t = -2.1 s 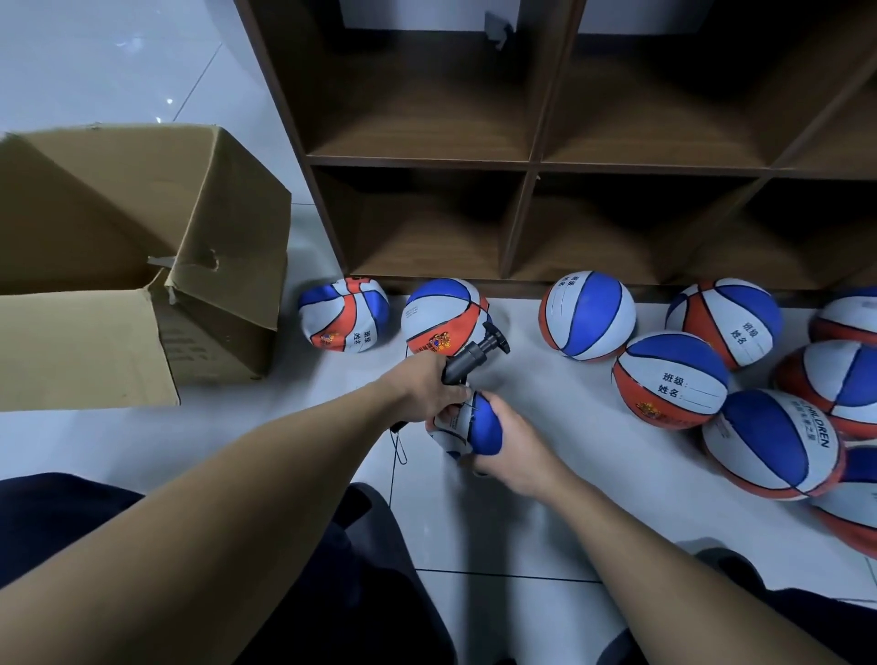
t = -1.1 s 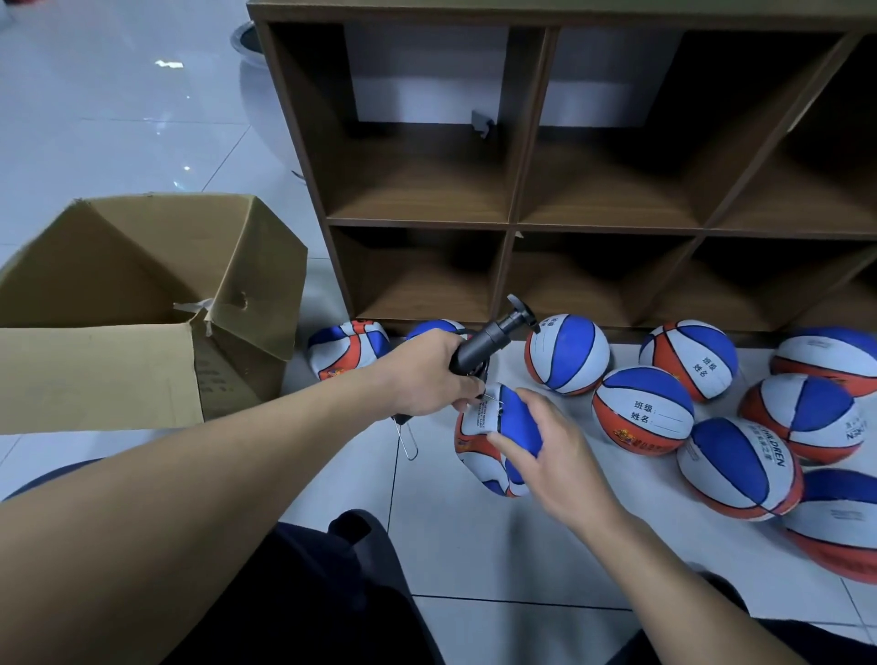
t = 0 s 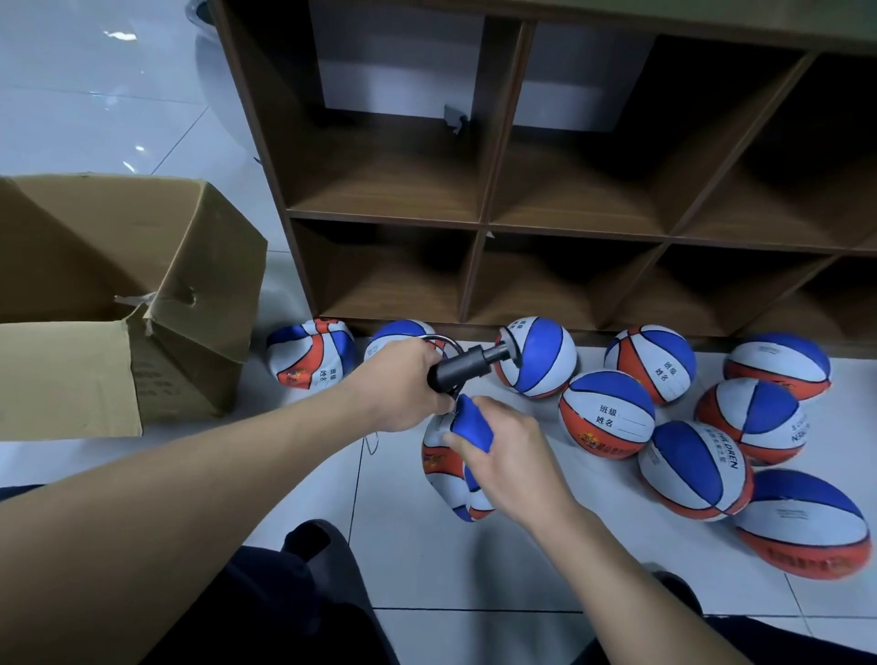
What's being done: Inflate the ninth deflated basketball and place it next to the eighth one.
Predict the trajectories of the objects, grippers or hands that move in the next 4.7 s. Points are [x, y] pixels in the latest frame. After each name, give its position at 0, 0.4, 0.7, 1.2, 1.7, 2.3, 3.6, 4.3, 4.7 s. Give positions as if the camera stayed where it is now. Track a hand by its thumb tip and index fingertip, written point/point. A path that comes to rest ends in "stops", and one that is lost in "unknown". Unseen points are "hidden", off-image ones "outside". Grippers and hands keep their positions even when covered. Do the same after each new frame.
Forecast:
black hand air pump: [449, 373] [450, 380] [447, 381] [455, 400] [459, 405] [456, 429] [453, 426] [479, 440] [457, 426]
deflated red, white and blue basketball: [462, 459] [458, 465] [466, 455] [499, 505] [481, 519] stops
left hand: [447, 401]/[437, 395] [447, 415]/[438, 409] [453, 412]/[435, 408] [454, 423]/[439, 409] [457, 419]/[443, 413] [449, 441]/[433, 434] [445, 435]/[424, 433] [472, 442]/[448, 444] [447, 434]/[426, 431]
right hand: [451, 433]/[472, 433] [440, 431]/[466, 439] [444, 434]/[473, 433] [471, 507]/[484, 485] [536, 394]/[527, 427] [518, 409]/[518, 441] [567, 409]/[576, 437] [524, 417]/[524, 446] [572, 415]/[587, 438]

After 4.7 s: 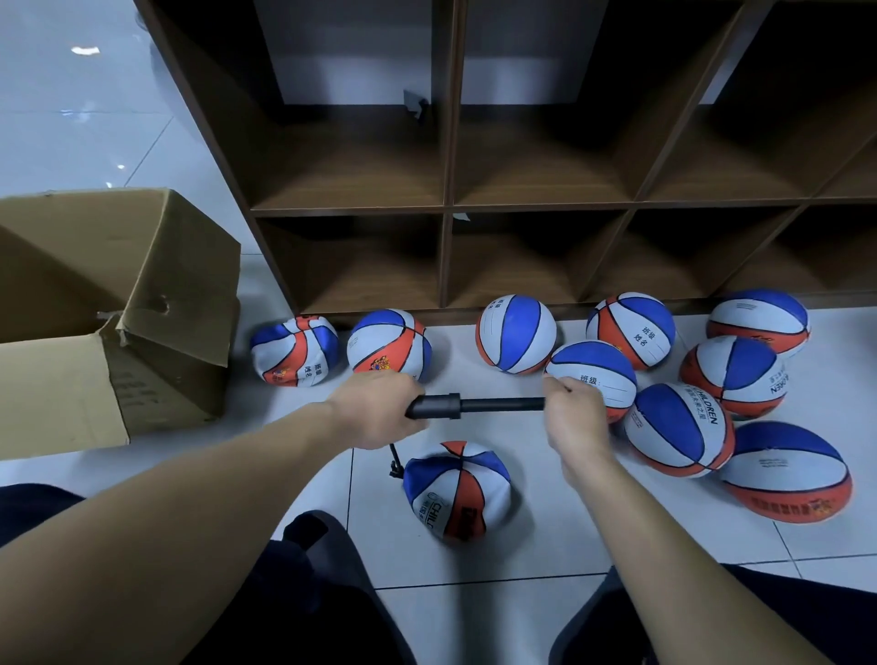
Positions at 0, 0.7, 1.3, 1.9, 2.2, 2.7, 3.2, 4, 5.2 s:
black hand air pump: [433, 406] [456, 415] [438, 400] [456, 411] [458, 412] [434, 404] [457, 412] [431, 404] [435, 407]
left hand: [425, 414]/[404, 413] [447, 417]/[425, 420] [430, 408]/[414, 411] [444, 415]/[426, 421] [449, 418]/[431, 423] [422, 410]/[406, 415] [444, 418]/[427, 423] [421, 415]/[403, 415] [430, 419]/[408, 418]
right hand: [544, 385]/[559, 406] [502, 392]/[503, 420] [562, 381]/[572, 400] [507, 389]/[510, 415] [502, 390]/[506, 416] [551, 390]/[563, 405] [506, 388]/[510, 413] [542, 393]/[548, 407] [539, 390]/[544, 406]

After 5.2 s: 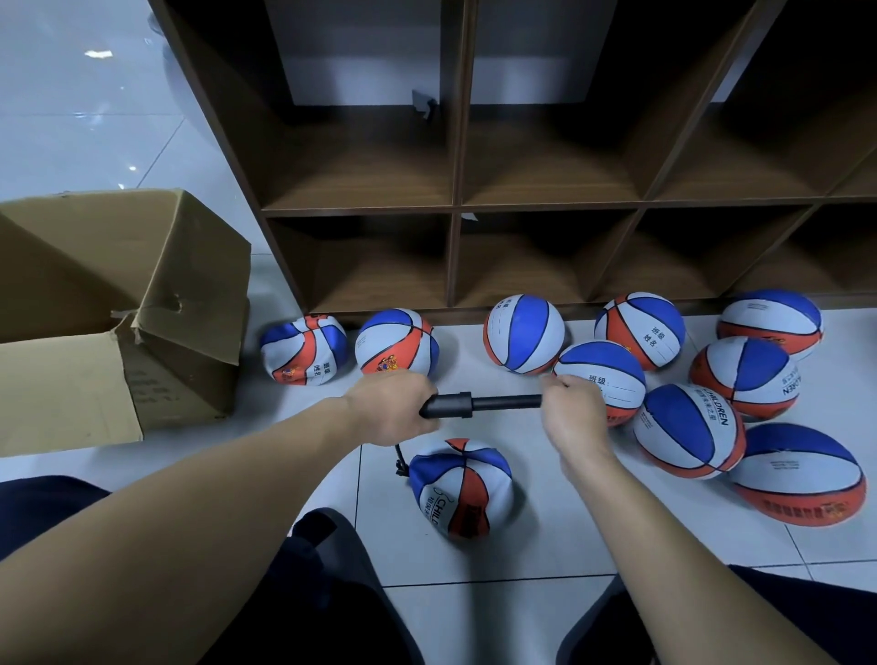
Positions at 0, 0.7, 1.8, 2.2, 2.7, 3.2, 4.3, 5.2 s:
black hand air pump: [444, 406] [460, 416] [452, 410] [467, 416] [434, 400] [455, 408] [436, 406] [461, 414]
left hand: [438, 418]/[417, 417] [458, 424]/[428, 425] [438, 415]/[419, 420] [458, 424]/[439, 425] [430, 410]/[412, 410] [450, 418]/[427, 421] [438, 418]/[413, 418] [461, 430]/[433, 426]
right hand: [547, 390]/[553, 406] [513, 396]/[519, 419] [532, 394]/[539, 411] [509, 392]/[510, 418] [552, 373]/[557, 396] [526, 386]/[526, 408] [548, 385]/[555, 404] [510, 388]/[516, 414]

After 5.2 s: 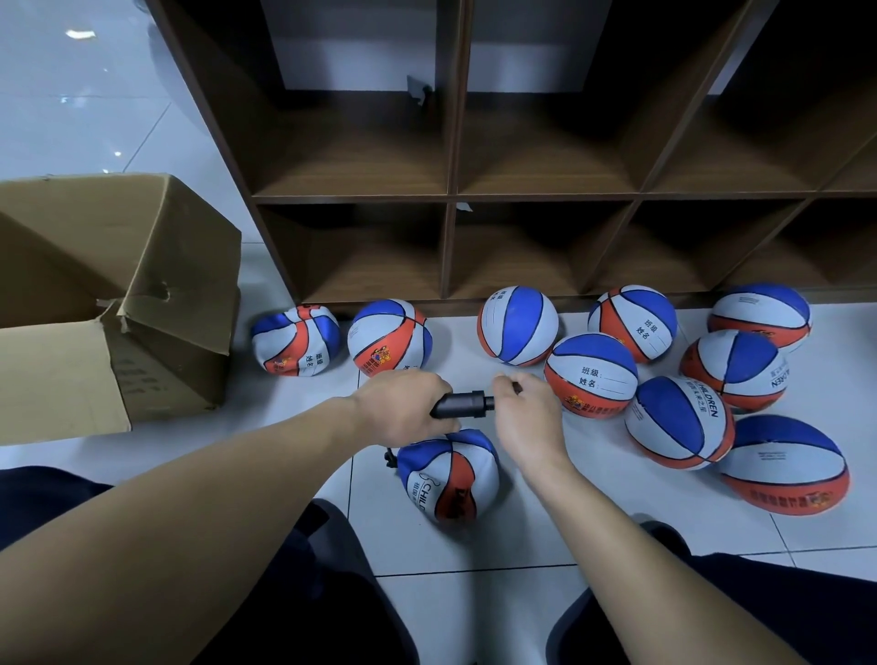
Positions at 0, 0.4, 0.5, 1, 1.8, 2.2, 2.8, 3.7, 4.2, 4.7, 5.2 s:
black hand air pump: [455, 404] [429, 401] [433, 400] [459, 410] [442, 399] [458, 404] [446, 396] [461, 404] [427, 394] [451, 400] [459, 400]
left hand: [455, 421]/[427, 417] [424, 414]/[402, 412] [422, 408]/[403, 410] [450, 417]/[431, 418] [429, 407]/[412, 409] [445, 408]/[428, 412] [433, 402]/[419, 404] [453, 408]/[432, 410] [423, 400]/[403, 404] [436, 404]/[417, 408] [453, 405]/[431, 408]
right hand: [504, 379]/[510, 405] [549, 383]/[559, 398] [544, 386]/[551, 402] [504, 388]/[506, 413] [542, 386]/[553, 401] [501, 391]/[509, 408] [536, 385]/[548, 397] [501, 389]/[506, 410] [546, 384]/[556, 397] [519, 386]/[521, 408] [501, 380]/[503, 403]

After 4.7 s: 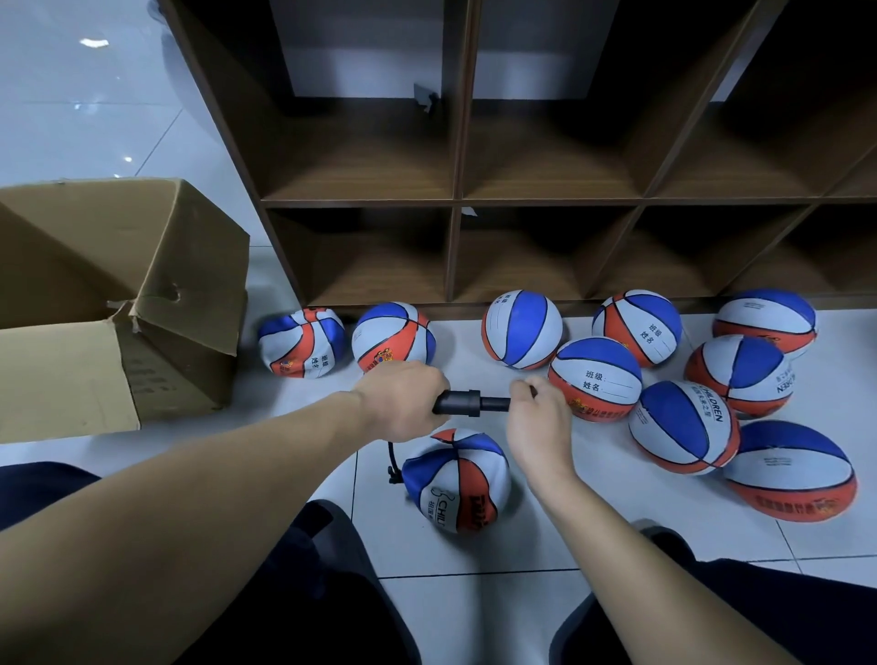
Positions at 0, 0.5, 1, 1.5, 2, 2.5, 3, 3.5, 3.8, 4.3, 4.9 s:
black hand air pump: [455, 402] [464, 402] [437, 395] [465, 404] [448, 397] [452, 397] [464, 406] [432, 390] [450, 400] [462, 406] [436, 393]
right hand: [523, 388]/[524, 411] [505, 382]/[507, 405] [552, 386]/[555, 404] [511, 388]/[505, 408] [534, 387]/[537, 407] [529, 388]/[526, 405] [506, 388]/[504, 411] [558, 375]/[565, 390] [529, 391]/[533, 406] [504, 387]/[502, 409] [553, 382]/[558, 397]

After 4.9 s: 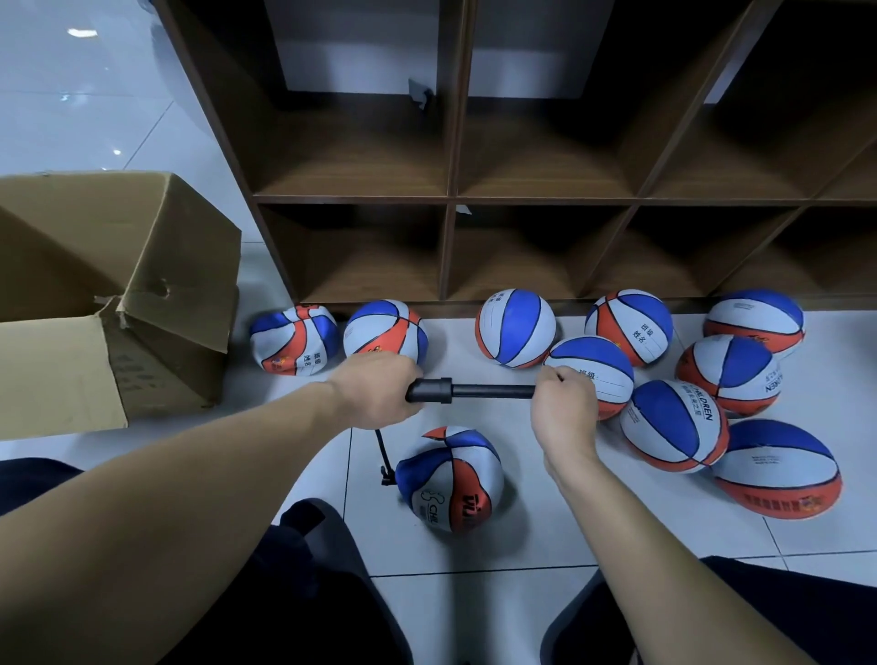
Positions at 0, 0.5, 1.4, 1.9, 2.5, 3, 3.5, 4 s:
black hand air pump: [429, 391] [460, 404] [442, 393] [455, 400] [432, 391] [460, 395] [437, 394] [440, 393]
left hand: [419, 396]/[403, 401] [442, 409]/[429, 411] [425, 399]/[409, 404] [437, 407]/[424, 409] [421, 400]/[402, 405] [446, 404]/[434, 407] [424, 403]/[407, 407] [422, 403]/[409, 409]
right hand: [546, 381]/[551, 395] [501, 389]/[502, 409] [524, 383]/[528, 399] [494, 380]/[497, 405] [544, 377]/[554, 392] [499, 374]/[500, 396] [517, 376]/[522, 393] [522, 373]/[525, 393]

